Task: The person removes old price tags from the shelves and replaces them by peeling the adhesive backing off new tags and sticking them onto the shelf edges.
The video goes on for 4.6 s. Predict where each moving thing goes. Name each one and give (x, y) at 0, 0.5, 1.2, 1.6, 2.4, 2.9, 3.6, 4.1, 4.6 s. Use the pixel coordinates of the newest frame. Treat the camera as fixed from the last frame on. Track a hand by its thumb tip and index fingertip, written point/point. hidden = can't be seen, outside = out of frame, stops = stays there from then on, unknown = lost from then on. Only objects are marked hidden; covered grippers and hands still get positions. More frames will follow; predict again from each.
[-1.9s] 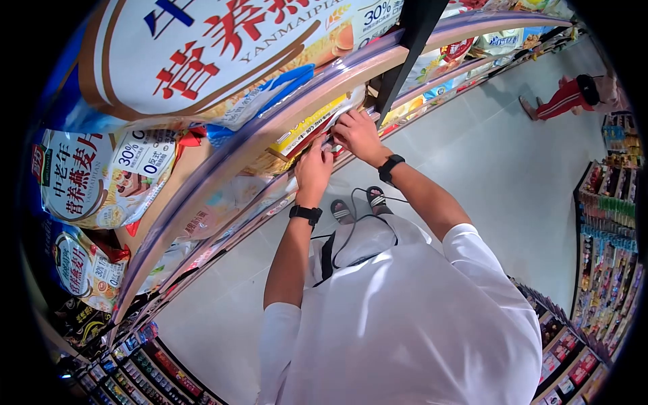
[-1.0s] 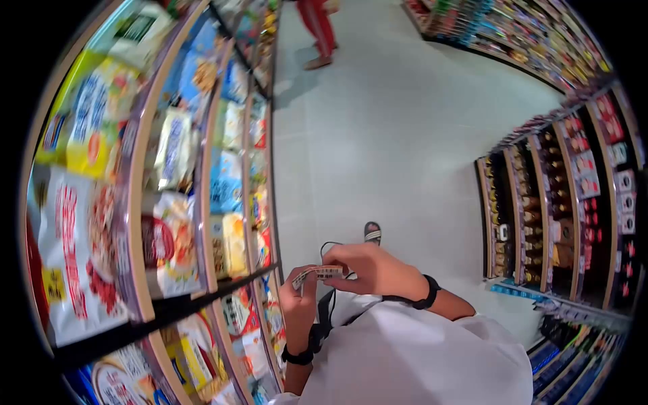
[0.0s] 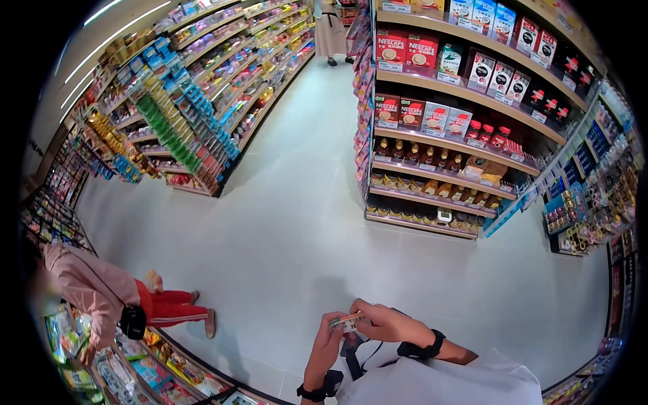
white price tag with orange and green stripe: (346, 322) (367, 233) (422, 191) (450, 198) (511, 331) (505, 403) (550, 395) (551, 403) outside
white price tag with orange and green stripe: hidden hidden hidden hidden (505, 294) (511, 375) hidden hidden hidden
left hand: (343, 322)/(348, 314) (361, 241)/(364, 228) (414, 189)/(421, 186) (442, 193)/(451, 192) (507, 283)/(512, 290) (525, 365)/(521, 365) (553, 392)/(554, 394) (554, 400)/(551, 403) outside
right hand: (361, 324)/(358, 317) (374, 238)/(373, 235) (429, 197)/(432, 200) (461, 206)/(459, 211) (509, 341)/(507, 332) (508, 401)/(505, 400) (550, 399)/(547, 403) outside outside

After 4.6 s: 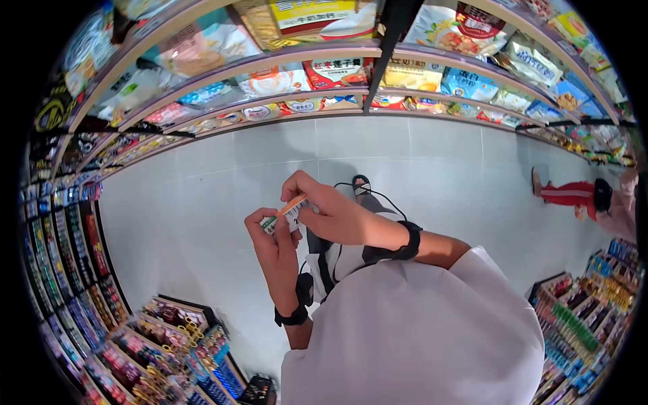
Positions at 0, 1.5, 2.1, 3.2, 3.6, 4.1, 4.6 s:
white price tag with orange and green stripe: (288, 215) (329, 37) (325, 40) (340, 41) (345, 34) hidden hidden
left hand: (279, 217)/(273, 210) (317, 62)/(312, 41) (317, 61)/(311, 40) (328, 62)/(333, 37) (334, 51)/(343, 31) outside outside
right hand: (302, 212)/(290, 201) (338, 39)/(341, 36) (338, 39)/(334, 35) (347, 64)/(350, 35) (347, 53)/(347, 30) outside outside

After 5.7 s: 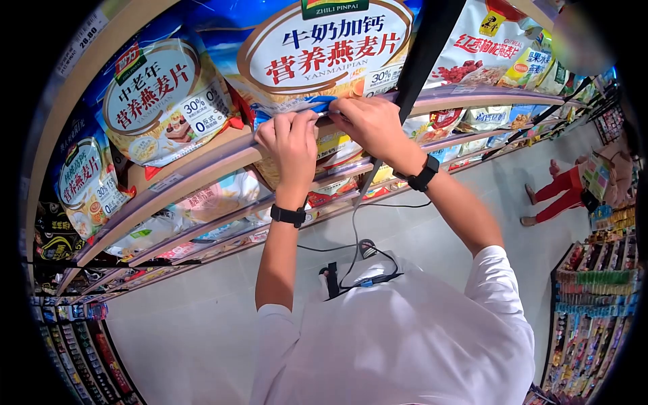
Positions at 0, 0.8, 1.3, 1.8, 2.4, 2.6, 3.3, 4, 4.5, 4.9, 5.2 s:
white 32.80 walnut oatmeal price tag: (322, 117) (334, 192) (341, 193) (362, 195) (358, 189) (356, 185) (364, 168) (337, 105) stops
left hand: (311, 123)/(314, 117) (307, 190)/(317, 192) (308, 194)/(305, 177) (339, 197)/(324, 170) (339, 191)/(327, 174) (342, 188)/(330, 172) (355, 170)/(332, 149) (303, 143)/(306, 112) (293, 138)/(303, 113) (295, 139)/(303, 115) (298, 142)/(305, 116)
right hand: (334, 117)/(338, 110) (346, 176)/(346, 172) (361, 179)/(353, 176) (358, 187)/(360, 181) (364, 177)/(366, 161) (364, 177)/(368, 147) (369, 170)/(363, 154) (358, 106)/(348, 97) (351, 107)/(342, 97) stops

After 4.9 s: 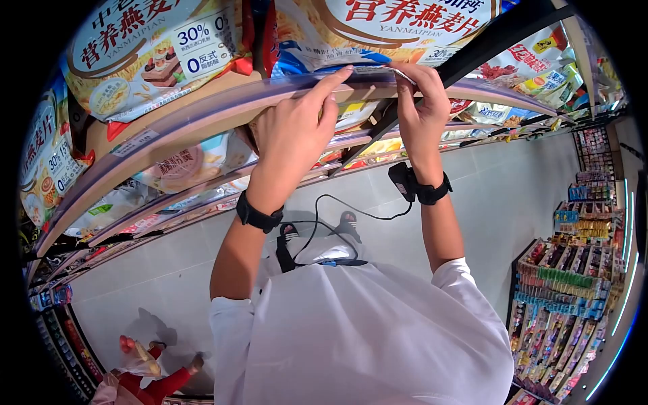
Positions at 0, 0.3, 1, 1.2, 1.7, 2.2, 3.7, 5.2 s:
white 32.80 walnut oatmeal price tag: (383, 71) (385, 69) (384, 68) (386, 68) (385, 68) (383, 70) (383, 69) (429, 126)
left hand: (329, 98)/(345, 71) (330, 102)/(346, 73) (330, 101)/(347, 68) (329, 101)/(347, 68) (327, 102)/(345, 69) (328, 101)/(345, 70) (353, 121)/(357, 71) (359, 109)/(365, 73)
right hand: (401, 78)/(396, 63) (401, 78)/(397, 62) (402, 80)/(399, 64) (402, 79)/(399, 64) (402, 78)/(399, 65) (399, 78)/(396, 67) (397, 82)/(396, 66) (430, 137)/(438, 129)

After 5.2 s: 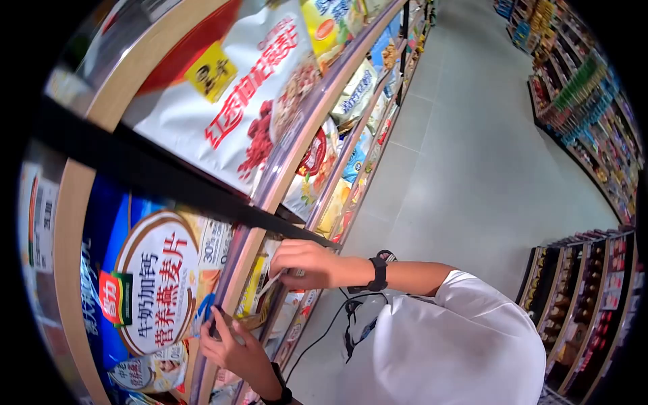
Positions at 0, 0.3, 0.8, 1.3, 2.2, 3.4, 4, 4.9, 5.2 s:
white 32.80 walnut oatmeal price tag: (271, 281) (282, 264) (247, 291) (241, 292) (230, 293) (215, 289) (222, 271) stops
left hand: (233, 325)/(212, 308) (231, 313)/(207, 306) (236, 321)/(213, 303) (236, 319)/(219, 300) (229, 310)/(218, 300) (227, 311)/(213, 302) (223, 294)/(214, 284) (239, 301)/(215, 285) (242, 306)/(216, 287)
right hand: (284, 280)/(278, 276) (293, 261)/(288, 257) (251, 291)/(244, 286) (250, 291)/(240, 288) (237, 285)/(228, 285) (225, 278)/(215, 279) (233, 263)/(223, 263) (233, 267)/(224, 265) (232, 272)/(224, 268)

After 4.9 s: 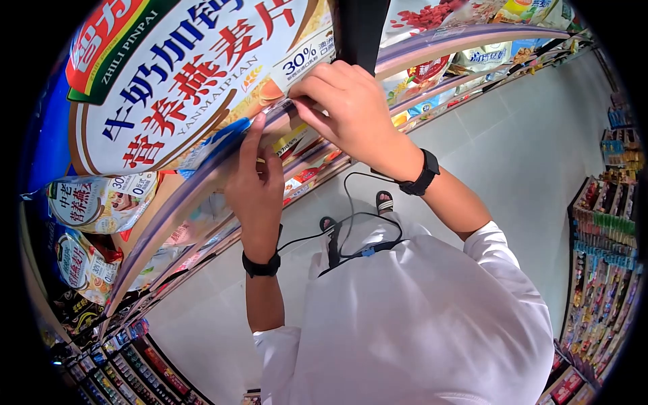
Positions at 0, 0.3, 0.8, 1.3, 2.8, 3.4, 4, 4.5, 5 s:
white 32.80 walnut oatmeal price tag: (278, 105) (273, 109) (290, 97) (288, 102) hidden hidden hidden hidden hidden
white 32.80 oatmeal price tag: hidden hidden hidden (133, 262) (121, 267) (203, 372) outside outside outside
left hand: (270, 154)/(256, 116) (269, 161)/(254, 120) (283, 156)/(271, 108) (288, 164)/(267, 117) (128, 255)/(123, 255) (197, 352)/(194, 348) outside/(222, 403) (202, 403)/(203, 399) outside
right hand: (301, 106)/(298, 95) (294, 112)/(291, 99) (314, 97)/(309, 87) (306, 100)/(301, 91) (136, 240)/(131, 236) (214, 355)/(214, 350) outside outside outside

